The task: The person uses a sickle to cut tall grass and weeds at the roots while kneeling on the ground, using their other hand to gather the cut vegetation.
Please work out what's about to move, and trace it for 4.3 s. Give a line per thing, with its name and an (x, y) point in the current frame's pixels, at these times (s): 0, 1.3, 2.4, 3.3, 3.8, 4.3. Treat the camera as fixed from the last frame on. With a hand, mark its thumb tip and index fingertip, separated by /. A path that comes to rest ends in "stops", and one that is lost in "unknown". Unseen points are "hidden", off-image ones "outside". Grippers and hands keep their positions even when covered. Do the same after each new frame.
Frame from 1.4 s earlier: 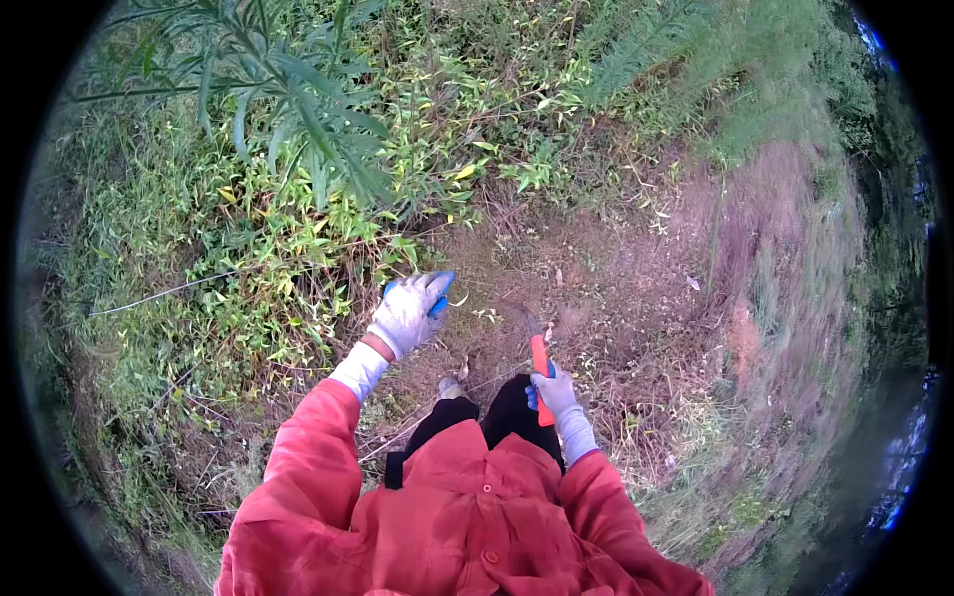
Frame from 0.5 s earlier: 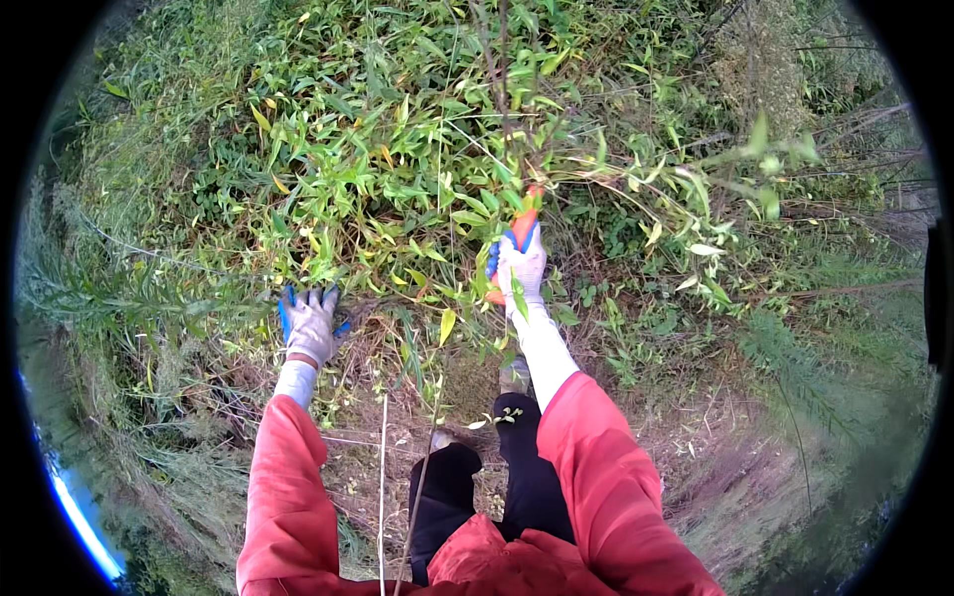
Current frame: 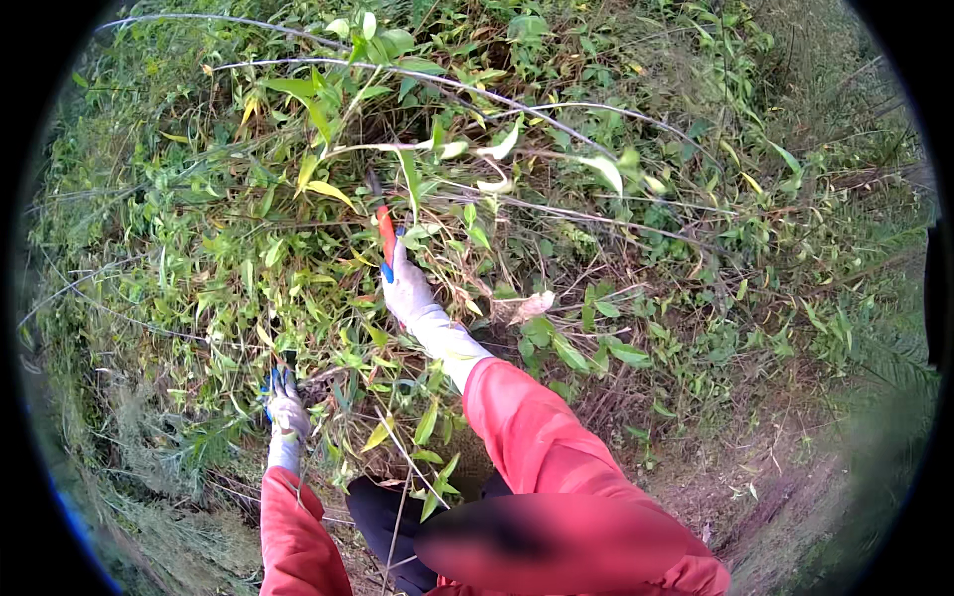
sickle with orange handle: (383, 212) (694, 225) (574, 399) (550, 379) (558, 379) (574, 395)
tall narrow-leaved weed: (206, 435) (144, 406) (144, 406) hidden hidden hidden
bunch of leafy weeds and dry stems: (358, 283) (388, 291) (432, 265) (409, 263) (403, 250) (400, 248)
left hand: (306, 408)/(283, 370) (415, 356)/(407, 316) (497, 299)/(478, 289) (481, 303)/(470, 284) (485, 297)/(476, 267) (490, 305)/(480, 275)
right hand: (383, 270)/(401, 235) (685, 274)/(674, 227) (565, 449)/(580, 416) (547, 439)/(556, 406) (559, 435)/(577, 407) (572, 453)/(572, 430)

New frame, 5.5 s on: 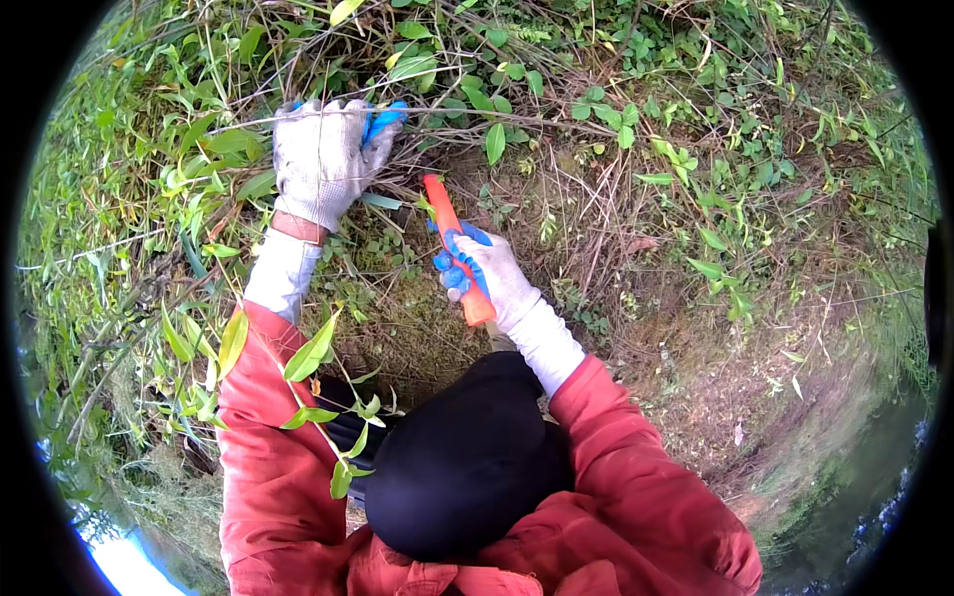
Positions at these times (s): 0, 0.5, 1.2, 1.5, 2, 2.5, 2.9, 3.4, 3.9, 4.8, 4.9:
sickle with orange handle: (432, 182) (449, 204) (664, 173) (682, 253) (599, 173) (581, 285) (546, 133) (499, 138) (607, 210) (575, 215) (536, 175)
bunch of leafy weeds and dry stems: (298, 112) (286, 146) (333, 37) (333, 37) (333, 37) (339, 88) (308, 80) (303, 75) (228, 212) (239, 193) (217, 178)
left hand: (384, 128)/(365, 107) (364, 169)/(349, 151) (206, 461)/(192, 450) (391, 359)/(392, 330) (539, 154)/(564, 84) (481, 170)/(482, 168) (458, 125)/(490, 95) (452, 95)/(449, 97) (326, 268)/(323, 263) (348, 230)/(346, 224) (316, 202)/(322, 178)
right hand: (454, 234)/(444, 235) (474, 280)/(458, 267) (625, 265)/(624, 257) (635, 334)/(667, 291) (581, 238)/(611, 208) (573, 351)/(594, 312) (548, 200)/(542, 187) (509, 194)/(504, 194) (609, 292)/(606, 258) (584, 310)/(589, 259) (545, 262)/(556, 214)

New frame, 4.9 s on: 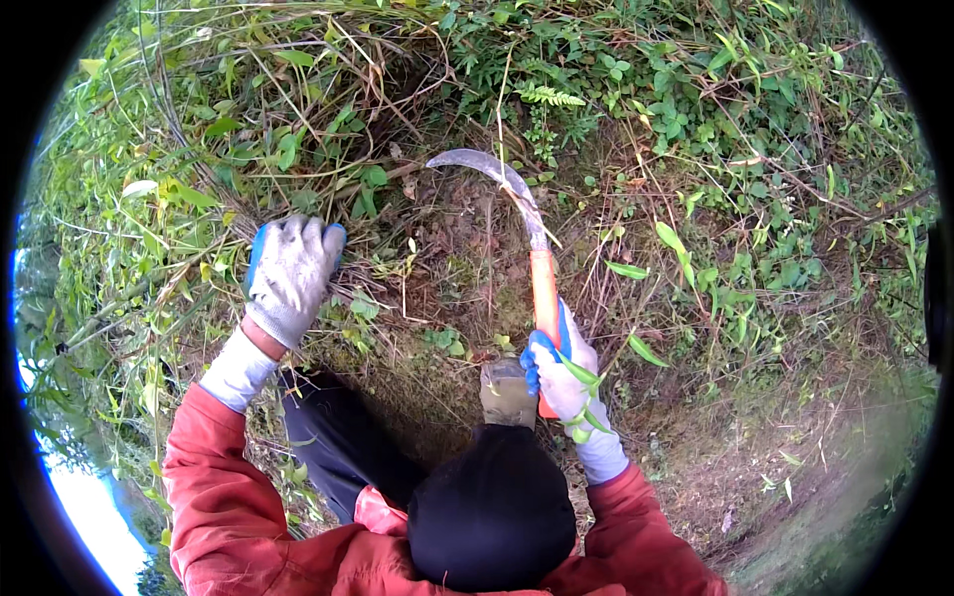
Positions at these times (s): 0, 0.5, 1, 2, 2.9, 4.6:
sickle with orange handle: (541, 255) (457, 200) (583, 266) (619, 235) (531, 177) (521, 238)
bunch of leafy weeds and dry stems: (246, 194) (249, 153) (233, 196) (232, 206) (282, 129) (224, 216)
pale wooden stick: (392, 174) (392, 174) (366, 212) (356, 242) (361, 253) (361, 253)
left hand: (321, 253)/(329, 230) (319, 209)/(325, 187) (291, 262)/(295, 238) (287, 319)/(320, 254) (430, 89)/(424, 92) (280, 233)/(281, 225)
right hand: (534, 345)/(556, 296) (460, 272)/(460, 260) (579, 368)/(596, 318) (578, 311)/(613, 276) (531, 263)/(560, 224) (511, 302)/(533, 251)

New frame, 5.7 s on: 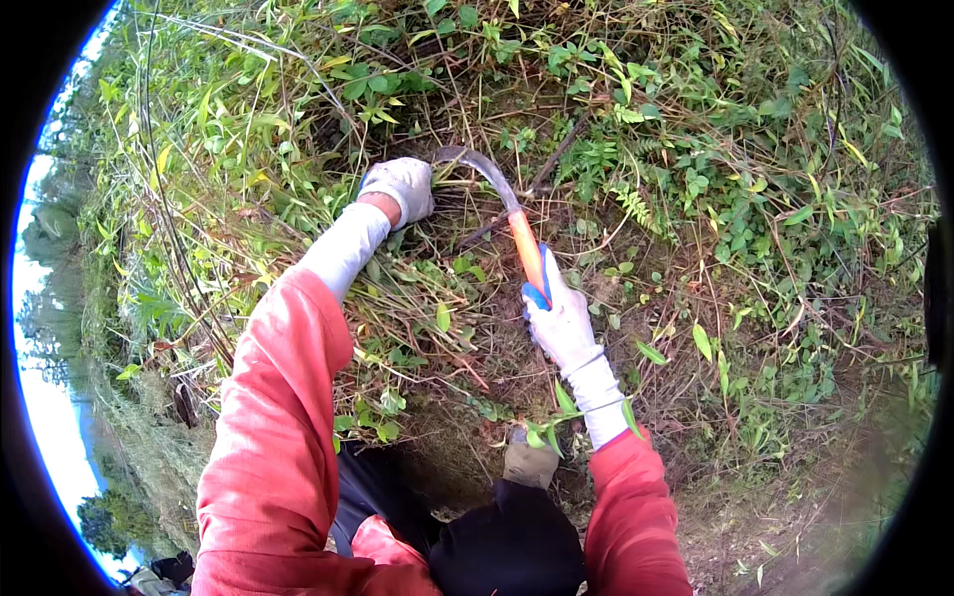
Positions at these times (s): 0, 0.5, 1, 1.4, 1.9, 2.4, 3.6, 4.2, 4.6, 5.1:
sickle with orange handle: (517, 218) (533, 268) (537, 329) (598, 310) (481, 294) (614, 248) (542, 420) (458, 234) (455, 230) (484, 284)
bunch of leafy weeds and dry stems: (306, 201) (295, 233) (283, 285) (269, 301) (282, 306) (237, 240) (269, 288) (246, 255) (279, 227) (257, 284)
pale wooden stick: (437, 305) (437, 305) (437, 305) (437, 305) (374, 276) (322, 251) hidden hidden hidden (359, 377)
dark wooden stick: (481, 232) (481, 232) (468, 315) (493, 283) (463, 154) (182, 161) (243, 198) (277, 159) (277, 159) (193, 245)
left hand: (420, 207)/(412, 189) (404, 245)/(403, 230) (350, 347)/(359, 311) (312, 351)/(326, 320) (467, 441)/(491, 424) (306, 280)/(272, 239) (378, 340)/(384, 315) (392, 244)/(381, 207) (396, 254)/(381, 235) (362, 339)/(360, 311)
right hand: (522, 292)/(544, 247) (535, 342)/(556, 300) (527, 397)/(552, 352) (559, 393)/(583, 360) (501, 399)/(520, 343) (582, 375)/(607, 315) (544, 478)/(558, 442) (473, 311)/(495, 267) (473, 308)/(491, 264) (475, 381)/(497, 334)

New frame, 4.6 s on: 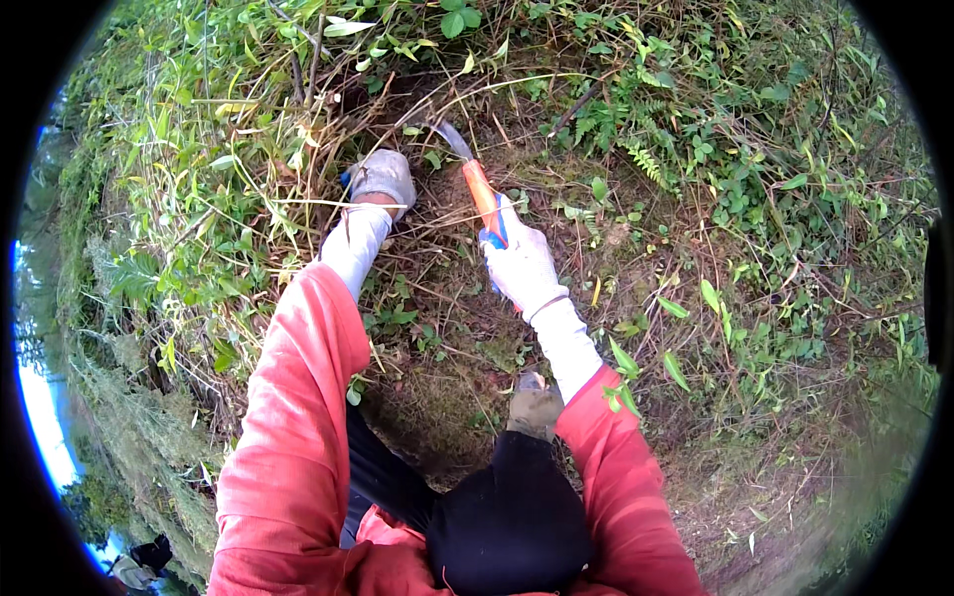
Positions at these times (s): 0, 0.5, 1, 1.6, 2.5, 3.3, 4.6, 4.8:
sickle with orange handle: (473, 165) (502, 216) (444, 237) (408, 253) (386, 245) (388, 257) (403, 244) (412, 256)
bunch of leafy weeds and dry stems: (283, 156) (255, 214) (196, 249) (220, 249) (252, 247) (212, 249) (182, 215) (182, 215)
pale wooden stick: hidden (364, 312) (320, 300) (361, 251) (384, 244) (356, 267) (297, 340) (297, 340)
dark wooden stick: (298, 77) (200, 151) (178, 327) (164, 245) hidden (156, 254) (121, 288) (121, 288)
short brown branch: hidden hidden hidden hidden hidden hidden (289, 258) (315, 245)
left hand: (404, 191)/(388, 173) (364, 275)/(364, 245) (238, 279)/(243, 264) (282, 281)/(293, 241) (308, 253)/(309, 229) (260, 281)/(263, 238) (222, 278)/(216, 232) (310, 270)/(296, 262)
right hand: (485, 244)/(505, 201) (489, 315)/(510, 269) (460, 315)/(471, 275) (431, 317)/(432, 284) (411, 307)/(407, 294) (412, 318)/(413, 313) (426, 300)/(421, 286) (431, 314)/(427, 291)

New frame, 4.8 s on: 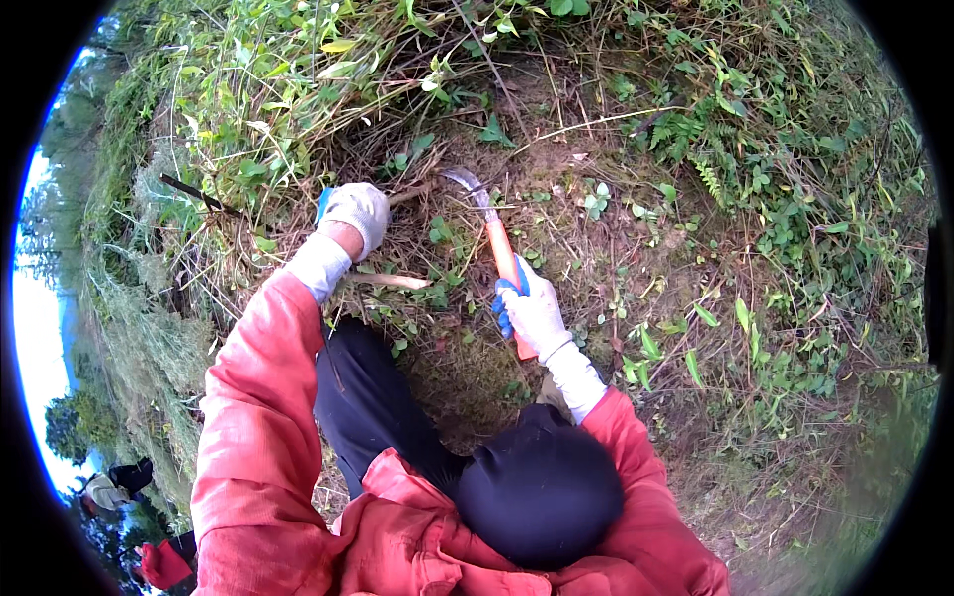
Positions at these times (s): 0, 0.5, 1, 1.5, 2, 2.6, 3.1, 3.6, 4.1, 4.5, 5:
sickle with orange handle: (493, 225) (510, 268) (600, 257) (587, 265) (604, 272) (468, 268) (566, 278) (574, 136) (733, 92) (403, 16) outside
bunch of leafy weeds and dry stems: (268, 156) (268, 156) (282, 211) (266, 224) (285, 206) (263, 210) (286, 192) (340, 180) (326, 173) (308, 63) outside
pale wooden stick: (380, 279) (380, 279) (393, 324) (392, 327) (392, 327) (392, 327) (392, 327) (392, 327) (392, 327) (392, 327) hidden
dark wooden stick: (201, 195) (201, 195) (214, 204) (255, 256) (255, 256) (255, 256) hidden hidden hidden hidden hidden
short brown branch: (402, 195) (407, 193) (366, 270) hidden hidden hidden hidden hidden hidden hidden hidden
left hand: (392, 218)/(378, 208) (407, 237)/(409, 233) (329, 273)/(336, 252) (330, 318)/(340, 304) (349, 231)/(368, 208) (330, 230)/(333, 207) (338, 231)/(335, 218) (357, 239)/(355, 229) (343, 274)/(324, 259) (389, 251)/(365, 230) outside
right hand: (501, 283)/(501, 262) (524, 334)/(533, 299) (594, 333)/(609, 291) (585, 342)/(602, 300) (593, 348)/(609, 307) (497, 328)/(501, 295) (560, 363)/(590, 321) (569, 265)/(615, 185) (699, 122)/(699, 122) (422, 47)/(434, 27) (477, 17)/outside

